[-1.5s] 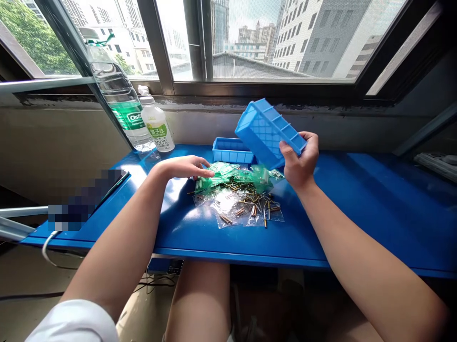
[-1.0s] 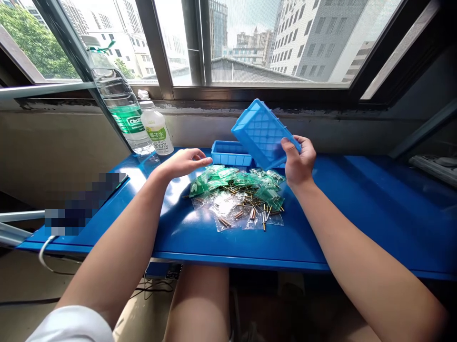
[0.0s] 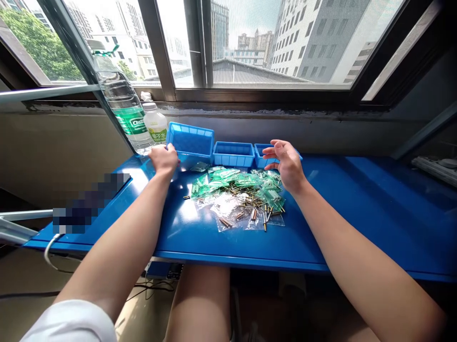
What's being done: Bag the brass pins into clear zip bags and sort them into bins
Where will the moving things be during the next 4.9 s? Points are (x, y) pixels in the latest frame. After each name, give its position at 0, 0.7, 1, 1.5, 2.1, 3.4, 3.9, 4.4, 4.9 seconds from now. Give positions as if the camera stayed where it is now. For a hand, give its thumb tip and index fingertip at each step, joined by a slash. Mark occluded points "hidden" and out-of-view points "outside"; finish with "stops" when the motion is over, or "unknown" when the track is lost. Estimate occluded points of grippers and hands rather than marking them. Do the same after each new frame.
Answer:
blue plastic bin: (191, 144) (193, 155) stops
small green zip bag: hidden hidden hidden hidden hidden (236, 174) (241, 166) (241, 166) (219, 149)
left hand: (171, 146)/(177, 153) (176, 151)/(173, 156) (196, 153)/(193, 158) (207, 160)/(206, 162) (210, 163)/(206, 151) (229, 166)/(231, 166) (240, 167)/(237, 164) (242, 168)/(240, 169) (219, 149)/(213, 140)
right hand: (275, 142)/(270, 143) (278, 142)/(272, 144) (276, 155)/(279, 153) (274, 161)/(279, 156) (264, 163)/(270, 155) (245, 177)/(243, 175) (241, 171)/(241, 172) (242, 172)/(243, 177) (245, 171)/(243, 169)

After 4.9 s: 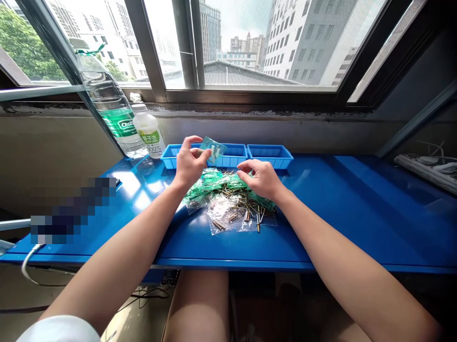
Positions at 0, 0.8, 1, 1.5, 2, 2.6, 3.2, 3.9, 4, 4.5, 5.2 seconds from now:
small green zip bag: (211, 150) (180, 145) (179, 149) hidden hidden hidden hidden hidden hidden hidden hidden
small green zip bag: hidden hidden hidden hidden (237, 174) (239, 166) (236, 160) (232, 167) (232, 166) (231, 162) (186, 136)
left hand: (211, 151)/(205, 142) (188, 150)/(183, 144) (189, 151)/(184, 149) (191, 155)/(189, 154) (194, 155)/(189, 153) (226, 171)/(222, 162) (231, 173)/(236, 168) (233, 176)/(235, 168) (233, 175)/(236, 167) (231, 173)/(232, 166) (202, 153)/(190, 134)
right hand: (238, 172)/(236, 170) (235, 182)/(231, 178) (237, 179)/(233, 179) (246, 178)/(240, 175) (241, 170)/(235, 169) (243, 162)/(243, 162) (246, 164)/(245, 157) (240, 169)/(236, 163) (239, 169)/(236, 163) (236, 170)/(235, 164) (236, 177)/(234, 172)

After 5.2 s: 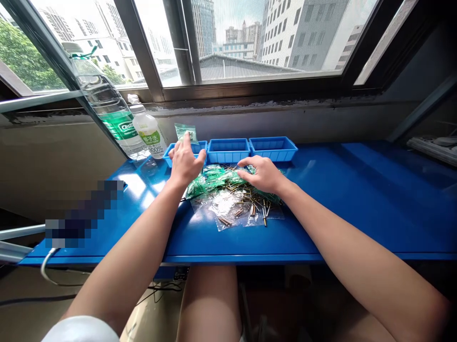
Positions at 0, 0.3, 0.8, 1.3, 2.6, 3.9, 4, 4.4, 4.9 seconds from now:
small green zip bag: (186, 134) (185, 148) hidden hidden hidden hidden hidden hidden hidden
small green zip bag: hidden hidden (231, 177) (234, 174) (240, 162) (192, 126) (188, 132) (184, 140) hidden
left hand: (203, 150)/(190, 132) (195, 151)/(188, 146) (199, 153)/(192, 154) (217, 155)/(213, 148) (239, 178)/(243, 170) (214, 152)/(196, 130) (207, 152)/(191, 135) (203, 153)/(187, 142) (205, 157)/(194, 152)
right hand: (239, 173)/(237, 167) (235, 181)/(234, 173) (235, 179)/(233, 176) (237, 173)/(234, 170) (240, 165)/(240, 157) (236, 178)/(234, 168) (235, 183)/(233, 174) (235, 184)/(233, 175) (236, 178)/(234, 176)

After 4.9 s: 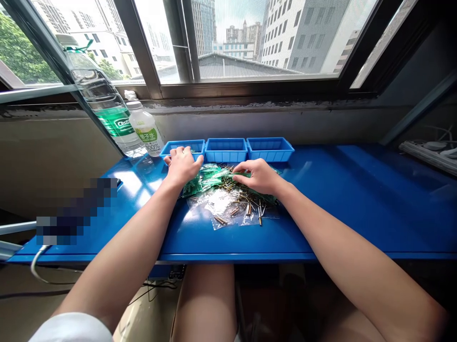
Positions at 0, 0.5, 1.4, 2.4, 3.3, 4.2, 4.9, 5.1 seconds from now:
small green zip bag: hidden (230, 177) (237, 155) (235, 152) (184, 144) hidden hidden hidden
left hand: (202, 155)/(192, 150) (210, 154)/(207, 146) (232, 171)/(241, 161) (231, 172)/(238, 162) (189, 153)/(188, 143) (197, 154)/(196, 152) (218, 169)/(222, 168) (218, 165)/(220, 161)
right hand: (233, 177)/(231, 175) (233, 178)/(231, 178) (234, 165)/(237, 154) (240, 158)/(243, 146) (237, 172)/(234, 167) (233, 178)/(227, 175) (226, 184)/(222, 181) (232, 171)/(227, 166)

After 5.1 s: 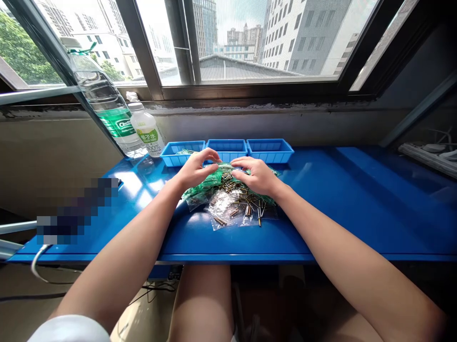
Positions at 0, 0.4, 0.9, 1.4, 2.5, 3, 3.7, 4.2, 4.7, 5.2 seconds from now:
small green zip bag: (228, 170) (233, 158) (234, 159) (234, 158) (193, 147) (194, 149) hidden hidden hidden hidden
small green zip bag: hidden hidden hidden hidden (242, 179) (242, 179) (240, 175) (239, 162) (234, 159) (233, 154)
left hand: (219, 166)/(221, 162) (222, 172)/(228, 164) (227, 174)/(233, 166) (230, 176)/(235, 168) (197, 160)/(195, 148) (201, 158)/(191, 145) (201, 157)/(194, 144) (227, 175)/(230, 168) (228, 171)/(232, 166) (227, 171)/(232, 160)
right hand: (232, 172)/(228, 167) (243, 160)/(238, 159) (235, 170)/(237, 156) (234, 168)/(236, 158) (238, 169)/(236, 165) (244, 168)/(236, 166) (241, 170)/(236, 174) (242, 157)/(241, 161) (238, 165)/(239, 161) (241, 168)/(233, 156)

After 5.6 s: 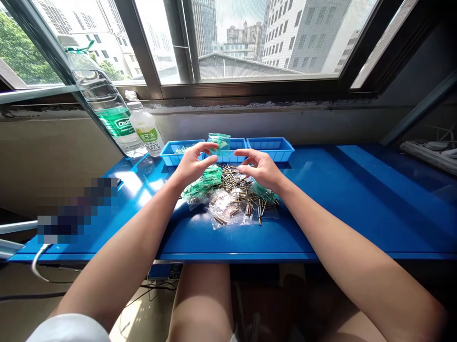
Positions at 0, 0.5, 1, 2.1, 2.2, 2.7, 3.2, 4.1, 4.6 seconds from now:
small green zip bag: (218, 143) (186, 143) (193, 144) (194, 149) (194, 149) hidden hidden hidden hidden
small green zip bag: hidden hidden hidden (252, 171) (252, 171) (253, 171) (253, 171) (238, 161) (237, 158)
left hand: (219, 157)/(219, 148) (191, 152)/(188, 141) (196, 153)/(193, 144) (200, 161)/(194, 150) (200, 159)/(194, 146) (218, 167)/(220, 162) (219, 170)/(222, 168) (230, 174)/(236, 167) (230, 175)/(236, 163)
right hand: (237, 168)/(232, 153) (239, 168)/(234, 156) (239, 168)/(235, 156) (255, 169)/(256, 167) (257, 169)/(259, 168) (257, 172)/(256, 169) (259, 171)/(255, 163) (236, 163)/(242, 156) (235, 165)/(240, 154)

